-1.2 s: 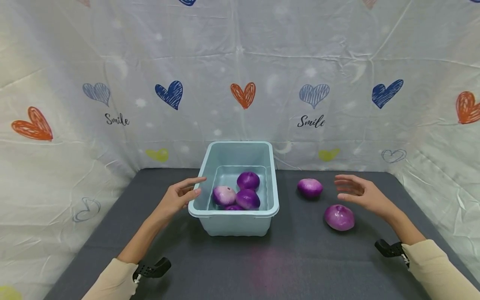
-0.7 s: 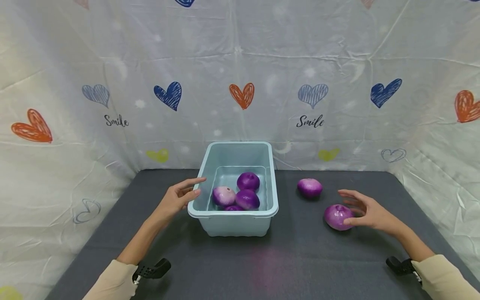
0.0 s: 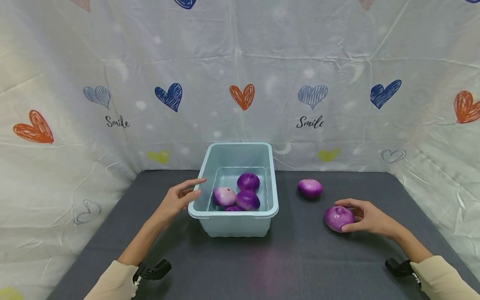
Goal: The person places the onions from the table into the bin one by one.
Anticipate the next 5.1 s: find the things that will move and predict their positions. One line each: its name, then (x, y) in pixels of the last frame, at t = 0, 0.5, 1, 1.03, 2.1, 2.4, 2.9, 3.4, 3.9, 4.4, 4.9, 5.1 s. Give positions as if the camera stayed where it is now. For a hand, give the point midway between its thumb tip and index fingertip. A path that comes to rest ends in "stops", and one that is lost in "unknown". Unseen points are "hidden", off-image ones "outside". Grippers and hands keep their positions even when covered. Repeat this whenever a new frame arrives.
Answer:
purple onion: (339, 218) (340, 216) (340, 202) (339, 202) (312, 169) (298, 163) (277, 157) (257, 161) (251, 209) stops
right hand: (321, 214) (322, 211) (323, 198) (323, 197) (296, 167) (282, 160) (262, 155) (243, 159) (253, 159) (273, 162) (293, 167) (296, 172)

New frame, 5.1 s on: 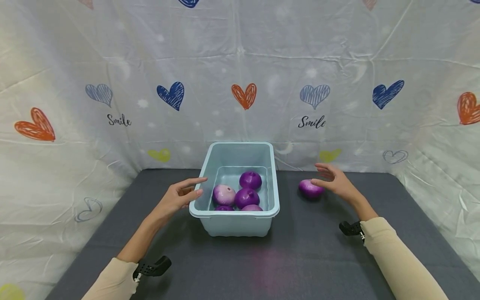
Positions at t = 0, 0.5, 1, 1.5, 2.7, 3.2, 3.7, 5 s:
purple onion: (311, 188) (311, 188) (311, 188) (315, 185) (318, 177) (311, 172) (303, 167) (276, 159)
right hand: (297, 172) (294, 182) (292, 185) (296, 183) (301, 175) (294, 170) (287, 165) (262, 158)

